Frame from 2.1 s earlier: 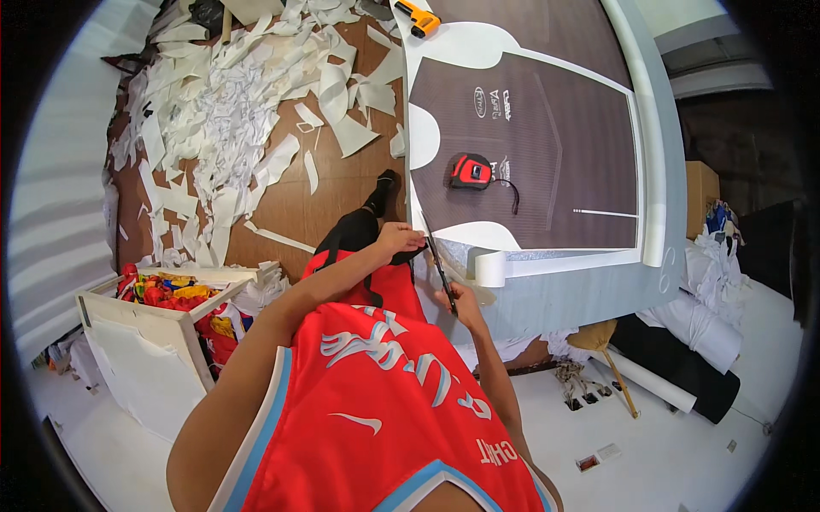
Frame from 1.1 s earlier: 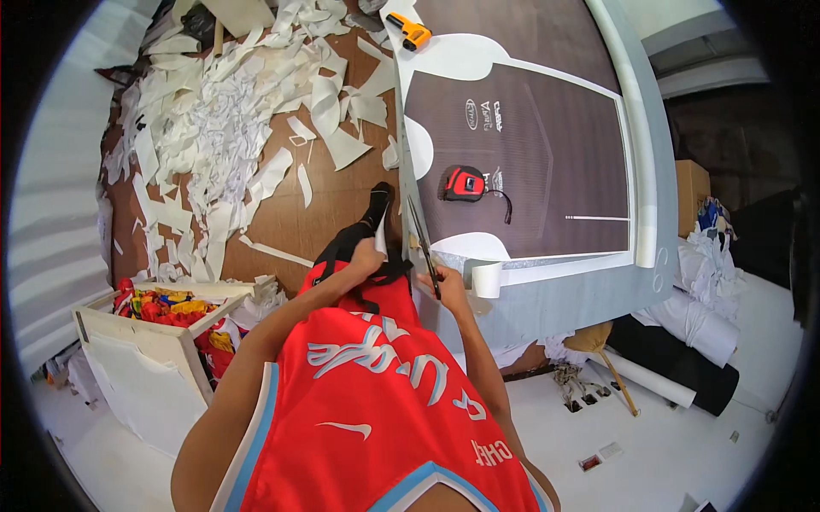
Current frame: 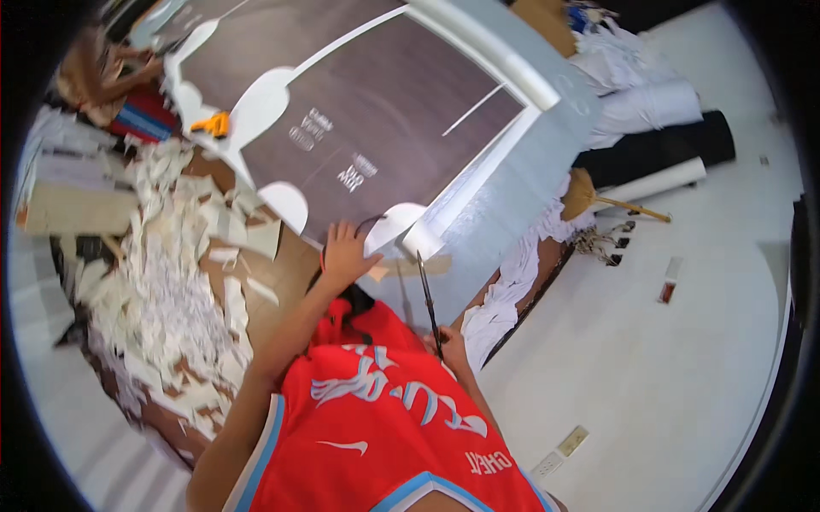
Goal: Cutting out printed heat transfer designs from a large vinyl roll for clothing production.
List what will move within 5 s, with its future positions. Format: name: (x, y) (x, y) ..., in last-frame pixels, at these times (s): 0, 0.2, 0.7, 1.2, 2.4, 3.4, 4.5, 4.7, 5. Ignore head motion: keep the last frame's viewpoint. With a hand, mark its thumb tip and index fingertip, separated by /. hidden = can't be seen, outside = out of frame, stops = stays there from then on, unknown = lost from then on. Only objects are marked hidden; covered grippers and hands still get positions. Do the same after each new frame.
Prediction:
long black scissors: (429, 305) (445, 319) (503, 321) (566, 253) (544, 140) (541, 138) (555, 154) (542, 139) (540, 132)
long wide white paper strip: (464, 192) (456, 193) (461, 193) (477, 200) (489, 183) (503, 198) (493, 214) stops
large white transfer paper roll: (461, 26) (461, 26) (461, 26) (461, 26) (461, 26) (461, 26) outside (460, 1) (455, 3)
left hand: (378, 257)/(366, 227) (424, 236)/(403, 211) (401, 241)/(390, 239) (375, 290)/(378, 280) (526, 151)/(516, 130) (530, 140)/(519, 124) (567, 84)/(556, 81) (565, 86)/(558, 84) (511, 115)/(509, 125)
right hand: (423, 338)/(432, 343) (432, 344)/(432, 349) (497, 341)/(494, 347) (565, 269)/(564, 277) (551, 155)/(561, 162) (549, 154)/(557, 159) (558, 161)/(564, 166) (557, 157)/(563, 163) (550, 146)/(556, 153)

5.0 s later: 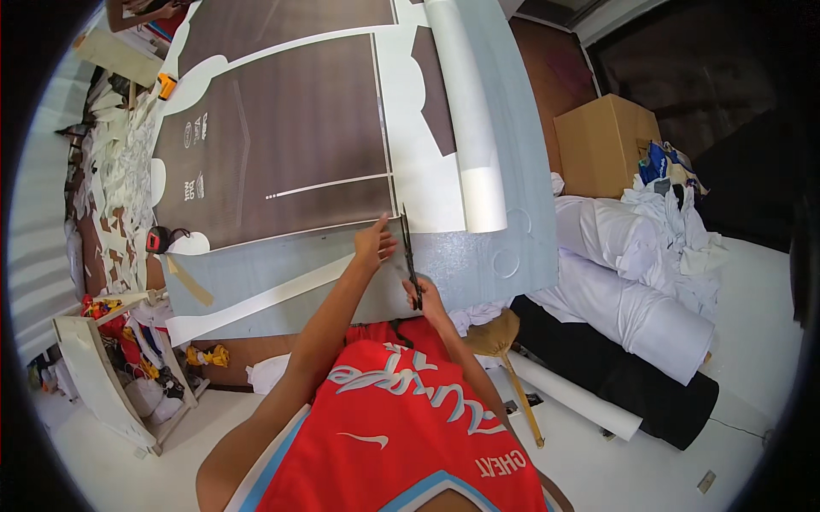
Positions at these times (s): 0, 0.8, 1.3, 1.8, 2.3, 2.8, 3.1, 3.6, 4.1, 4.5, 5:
long black scissors: (410, 257) (408, 250) (409, 247) (406, 227) (405, 197) (401, 172) (397, 155) (391, 120) (389, 105) (387, 87) (383, 71)
left hand: (385, 216)/(383, 225) (397, 217)/(398, 224) (398, 218)/(396, 226) (398, 218)/(389, 228) (396, 217)/(387, 229) (397, 218)/(389, 230) (397, 221)/(390, 233) (398, 225)/(393, 236) (399, 228)/(394, 240) stops
right hand: (403, 281)/(409, 292) (400, 270)/(408, 283) (400, 269)/(408, 281) (398, 243)/(403, 256) (397, 213)/(404, 228) (391, 184)/(397, 201) (389, 167)/(395, 186) (381, 133)/(389, 152) (379, 113)/(391, 131) (375, 91)/(385, 111) (372, 74)/(383, 94)

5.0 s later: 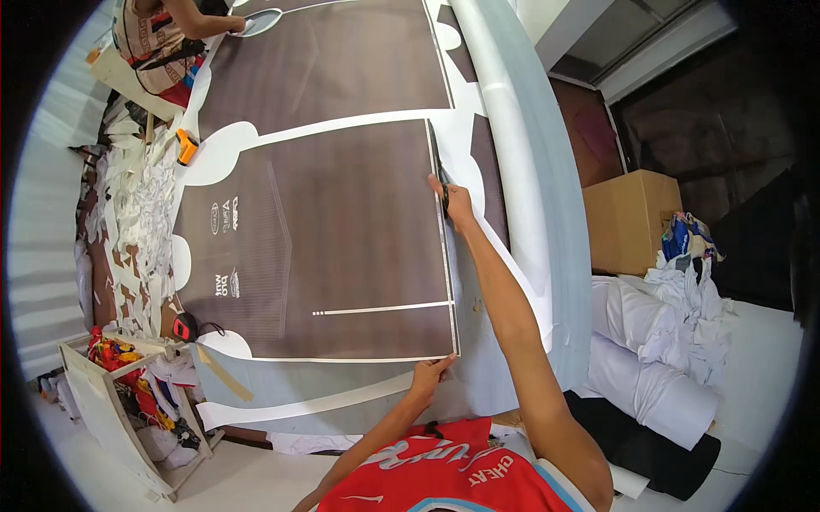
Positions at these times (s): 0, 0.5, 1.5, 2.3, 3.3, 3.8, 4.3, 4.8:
long black scissors: (441, 174) (442, 170) (422, 420) (202, 394) (172, 271) (177, 263) (182, 263) (179, 256)
gray printed shirt panel with logos: (320, 243) (318, 242) (291, 227) (291, 227) (283, 242) (272, 242) (266, 240) (264, 239)
long wide white paper strip: (314, 406) (314, 406) (290, 424) (169, 397) hidden hidden hidden hidden
left hand: (454, 354)/(448, 366) (451, 350)/(448, 360) (291, 418)/(291, 403) (172, 377)/(173, 369) (196, 219)/(197, 223) stops
right hand: (429, 178)/(439, 200) (431, 180)/(444, 199) (405, 435)/(410, 442) (201, 413)/(205, 416) (163, 283)/(170, 299) (165, 278)/(173, 292) (169, 277)/(178, 289) (168, 266)/(175, 281)

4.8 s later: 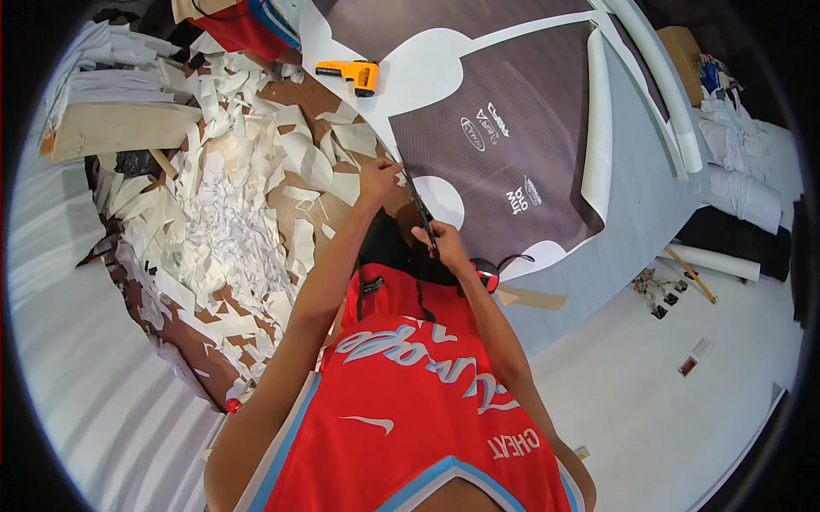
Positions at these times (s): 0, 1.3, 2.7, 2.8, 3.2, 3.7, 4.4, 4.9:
long black scissors: (422, 209) (402, 178) (358, 161) (360, 157) (363, 147) (365, 157) (330, 185) (321, 166)
left hand: (400, 164)/(398, 169) (391, 168)/(389, 174) (372, 121)/(375, 131) (373, 119)/(374, 130) (374, 118)/(377, 126) (386, 119)/(376, 128) (392, 149)/(384, 162) (393, 162)/(397, 175)
right hand: (414, 229)/(427, 242) (391, 195)/(403, 209) (333, 171)/(327, 188) (334, 166)/(330, 185) (339, 153)/(333, 166) (339, 163)/(337, 177) (305, 202)/(298, 222) (298, 171)/(287, 192)

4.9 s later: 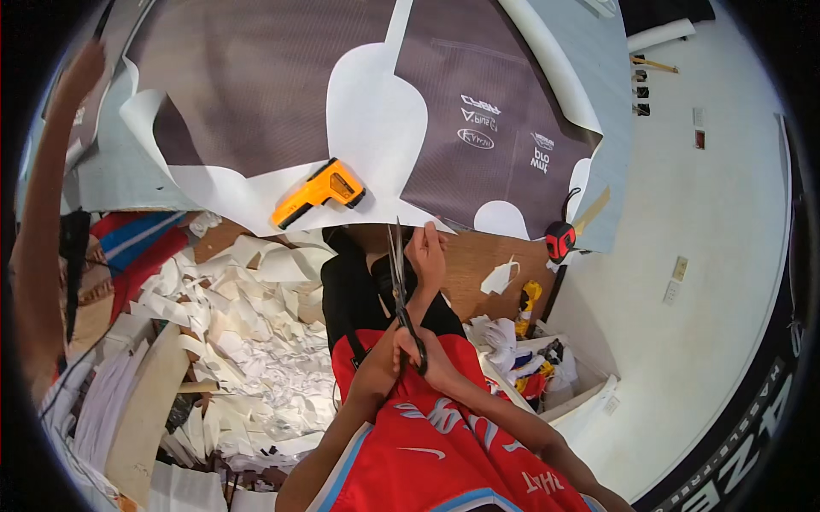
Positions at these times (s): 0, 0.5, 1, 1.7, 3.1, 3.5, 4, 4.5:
long black scissors: (402, 301) (400, 273) (408, 286) (388, 245) (384, 212) (376, 281) (384, 235) (386, 225)
small triangular white paper scrap: (423, 218) (422, 215) (419, 255) hidden hidden hidden hidden hidden
left hand: (430, 223)/(440, 228) (434, 221)/(437, 226) (411, 255)/(401, 245) (358, 215)/(361, 220) (507, 198)/(512, 161) (461, 180)/(462, 150) (376, 200)/(383, 173) (365, 205)/(383, 175)
right hand: (399, 330)/(400, 348) (387, 302)/(391, 319) (400, 321)/(410, 336) (374, 267)/(375, 281) (376, 293)/(386, 284) (364, 277)/(373, 279) (361, 265)/(372, 281) (365, 253)/(376, 274)

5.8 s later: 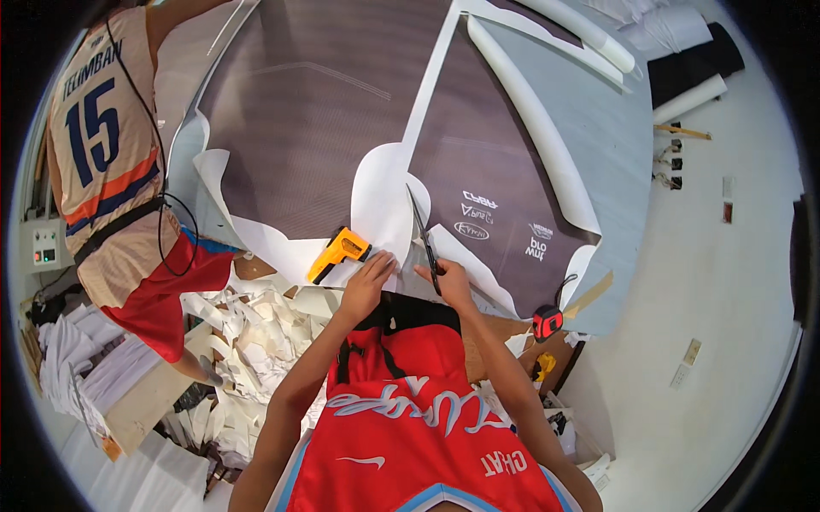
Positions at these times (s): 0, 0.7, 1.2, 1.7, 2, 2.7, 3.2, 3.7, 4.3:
long black scissors: (425, 239) (405, 225) (403, 208) (406, 187) (407, 185) (417, 151) (430, 116) (440, 84) (448, 50)
left hand: (381, 280)/(393, 263) (374, 293)/(384, 273) (373, 294)/(381, 280) (372, 295)/(382, 282) (373, 295)/(384, 277) (373, 296)/(385, 276) (373, 299)/(386, 277) (377, 302)/(386, 279) (378, 306)/(387, 282)
right hand: (415, 269)/(434, 282) (389, 244)/(396, 266) (386, 222)/(391, 246) (388, 200)/(393, 225) (387, 202)/(395, 222) (400, 157)/(407, 181) (415, 117)/(423, 141) (426, 83)/(432, 110) (435, 48)/(444, 69)

